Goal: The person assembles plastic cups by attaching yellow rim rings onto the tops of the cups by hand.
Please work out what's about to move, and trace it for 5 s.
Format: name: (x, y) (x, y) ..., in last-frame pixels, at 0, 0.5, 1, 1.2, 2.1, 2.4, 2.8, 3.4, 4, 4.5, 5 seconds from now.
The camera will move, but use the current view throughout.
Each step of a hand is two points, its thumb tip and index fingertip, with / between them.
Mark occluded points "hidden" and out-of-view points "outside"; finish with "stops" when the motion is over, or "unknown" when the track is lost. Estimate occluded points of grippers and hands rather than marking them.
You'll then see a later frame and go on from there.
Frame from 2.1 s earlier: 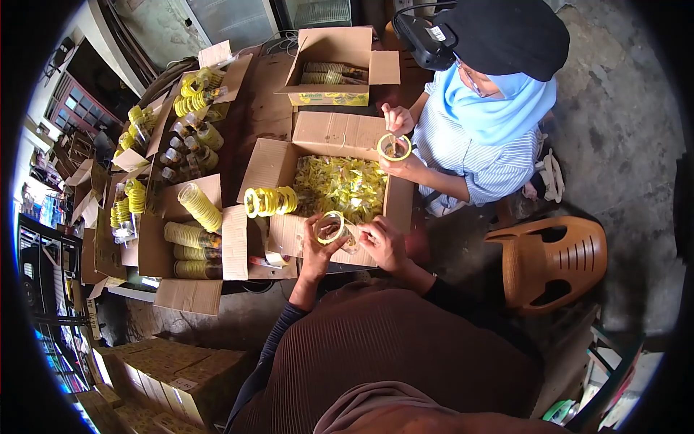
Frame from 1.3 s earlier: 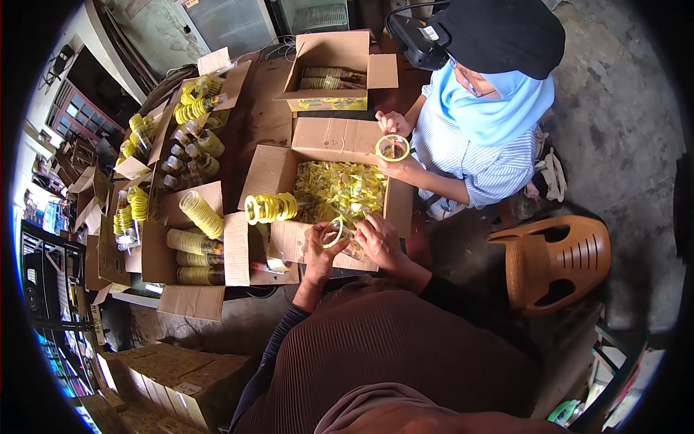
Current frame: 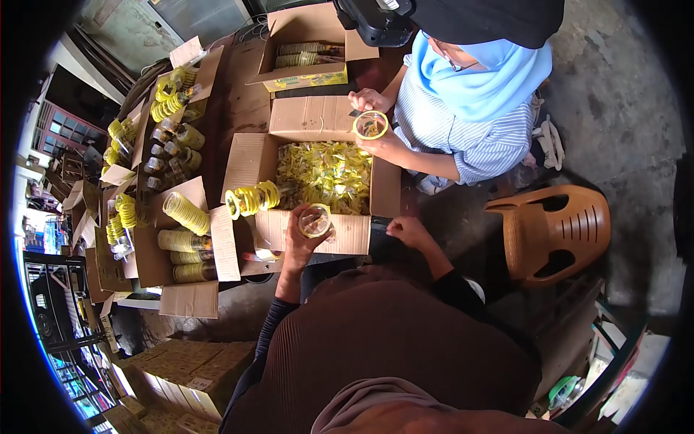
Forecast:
clear plastic cup with thin yellow rim: (314, 222) (338, 230) (323, 229) (314, 228) (300, 229) (303, 223) (308, 220) (299, 217) (300, 209) (305, 210) (300, 203)
left hand: (331, 231)/(311, 202) (347, 238)/(335, 207) (339, 240)/(320, 205) (329, 238)/(312, 205) (303, 224)/(306, 203) (300, 215)/(313, 200) (308, 207)/(320, 197) (300, 222)/(315, 194) (305, 229)/(303, 187) (303, 227)/(305, 191) (304, 218)/(301, 182)
right hand: (386, 231)/(389, 225) (355, 216)/(352, 217) (341, 210)/(337, 215) (333, 211)/(329, 217) (322, 214)/(323, 216) (325, 210)/(329, 209) (332, 205)/(335, 204) (344, 188)/(348, 186) (334, 190)/(333, 184) (324, 200)/(324, 200) (321, 200)/(322, 199)

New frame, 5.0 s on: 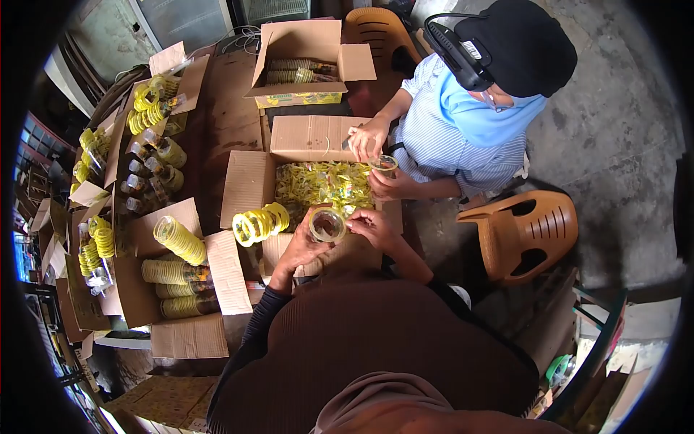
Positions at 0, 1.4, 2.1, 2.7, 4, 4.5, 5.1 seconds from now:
clear plastic cup with thin yellow rim: (326, 226) (327, 223) (325, 222) (312, 220) (315, 231) (312, 227) (208, 237)
left hand: (336, 240)/(329, 204) (335, 236)/(323, 200) (331, 231)/(325, 208) (317, 230)/(318, 206) (329, 240)/(323, 209) (327, 245)/(308, 202) (230, 239)/(195, 217)
right hand: (347, 221)/(346, 221) (348, 219)/(346, 220) (345, 223)/(346, 223) (352, 214)/(355, 209) (357, 213)/(361, 210) (353, 216)/(357, 205) (343, 225)/(343, 218)

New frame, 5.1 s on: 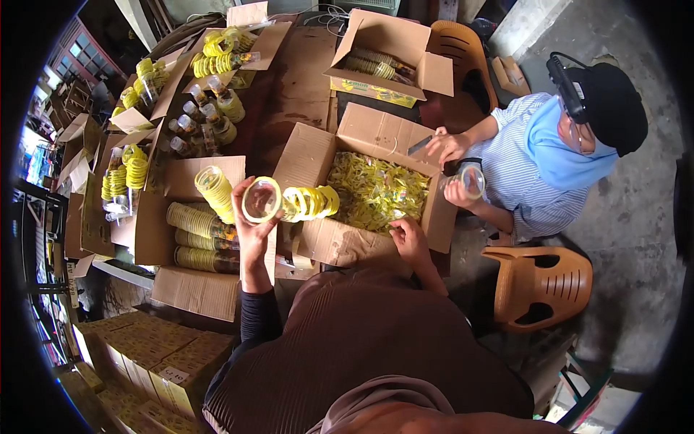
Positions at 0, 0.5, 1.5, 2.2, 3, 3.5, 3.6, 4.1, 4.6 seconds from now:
clear plastic cup with thin yellow rim: (260, 201) (343, 200) (372, 208) (348, 192) (358, 208) (435, 238) (442, 243) (412, 231) (374, 219)
left hand: (285, 210)/(252, 176) (354, 214)/(337, 175) (374, 220)/(368, 183) (360, 199)/(347, 171) (361, 212)/(353, 184) (431, 239)/(430, 213) (436, 242)/(437, 219) (411, 247)/(411, 202) (380, 232)/(376, 194)
right hand: (391, 228)/(394, 222) (391, 218)/(390, 212) (378, 228)/(382, 224) (397, 214)/(396, 203) (387, 249)/(387, 240) (408, 263)/(412, 256) (412, 266)/(416, 259) (424, 242)/(424, 239) (382, 240)/(385, 231)

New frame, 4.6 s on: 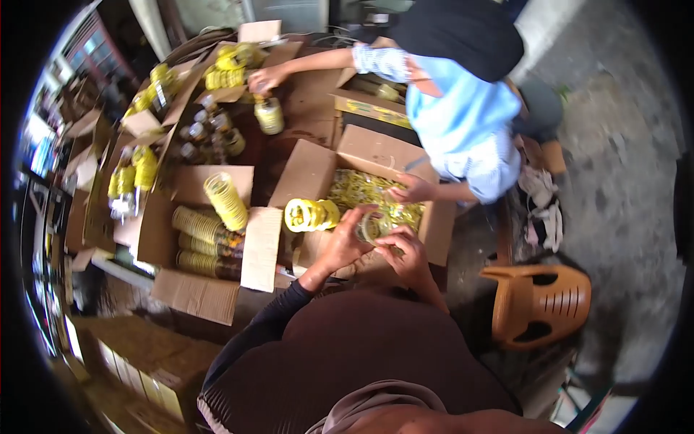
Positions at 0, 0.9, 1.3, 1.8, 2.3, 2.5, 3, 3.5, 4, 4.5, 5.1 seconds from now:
clear plastic cup with thin yellow rim: (371, 227) (377, 224) (381, 236) (203, 162) (210, 173) (219, 182) stops
left hand: (377, 241)/(373, 205) (383, 241)/(376, 202) (373, 250)/(381, 211) (221, 162)/(191, 144) (221, 171)/(199, 160) (230, 179)/(207, 168) (236, 190)/(209, 171) (243, 179)/(214, 157) (291, 196)/(281, 176) (302, 210)/(289, 186) (309, 222)/(301, 193)
right hand: (378, 247)/(381, 238) (405, 230)/(407, 231) (403, 229)/(403, 230) (393, 229)/(395, 230) (390, 232)/(392, 232) (389, 233)/(392, 233) (389, 238)/(392, 238) (402, 244)/(407, 233) (396, 257)/(400, 249) (395, 239)/(399, 233) (392, 247)/(395, 242)

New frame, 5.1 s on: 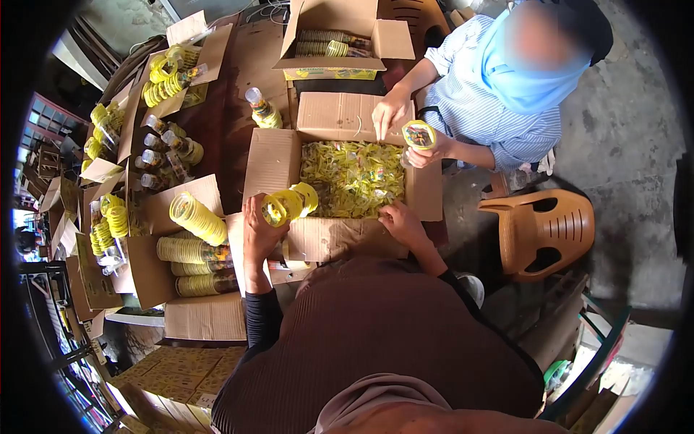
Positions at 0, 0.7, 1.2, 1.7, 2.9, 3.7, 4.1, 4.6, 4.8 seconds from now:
clear plastic cup with wide yellow rim: (274, 210) (304, 205) (372, 218) (367, 218) (374, 212) (358, 205) (359, 203) (359, 216) (360, 216)
left hand: (286, 218)/(268, 192) (307, 218)/(295, 179) (373, 229)/(384, 191) (365, 238)/(374, 217) (376, 220)/(371, 203) (362, 222)/(344, 185) (366, 215)/(354, 183) (367, 236)/(364, 209) (362, 236)/(361, 212)
right hand: (381, 217)/(382, 210) (365, 212)/(361, 202) (379, 214)/(390, 198) (375, 211)/(379, 205) (382, 183)/(385, 187) (390, 179)/(395, 180) (366, 194)/(376, 185) (362, 205)/(365, 199) (364, 208)/(369, 205)

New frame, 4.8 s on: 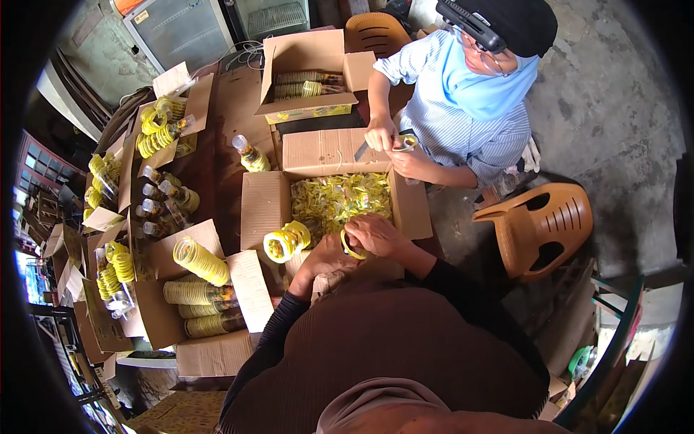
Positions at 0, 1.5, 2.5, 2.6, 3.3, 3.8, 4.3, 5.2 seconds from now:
clear plastic cup with wide yellow rim: (350, 243) (356, 236) (361, 236) (364, 239) (350, 243) (348, 239) (347, 249) (347, 242)
left hand: (355, 262)/(351, 239) (368, 243)/(357, 222) (373, 246)/(362, 223) (375, 250)/(368, 228) (349, 259)/(354, 242) (342, 259)/(349, 230) (341, 264)/(344, 240) (354, 248)/(333, 227)
right hand: (352, 235)/(356, 231) (383, 173)/(378, 182) (362, 231)/(368, 219) (362, 233)/(367, 221) (350, 237)/(354, 231) (348, 227)/(352, 224) (347, 242)/(352, 231) (351, 202)/(355, 204)

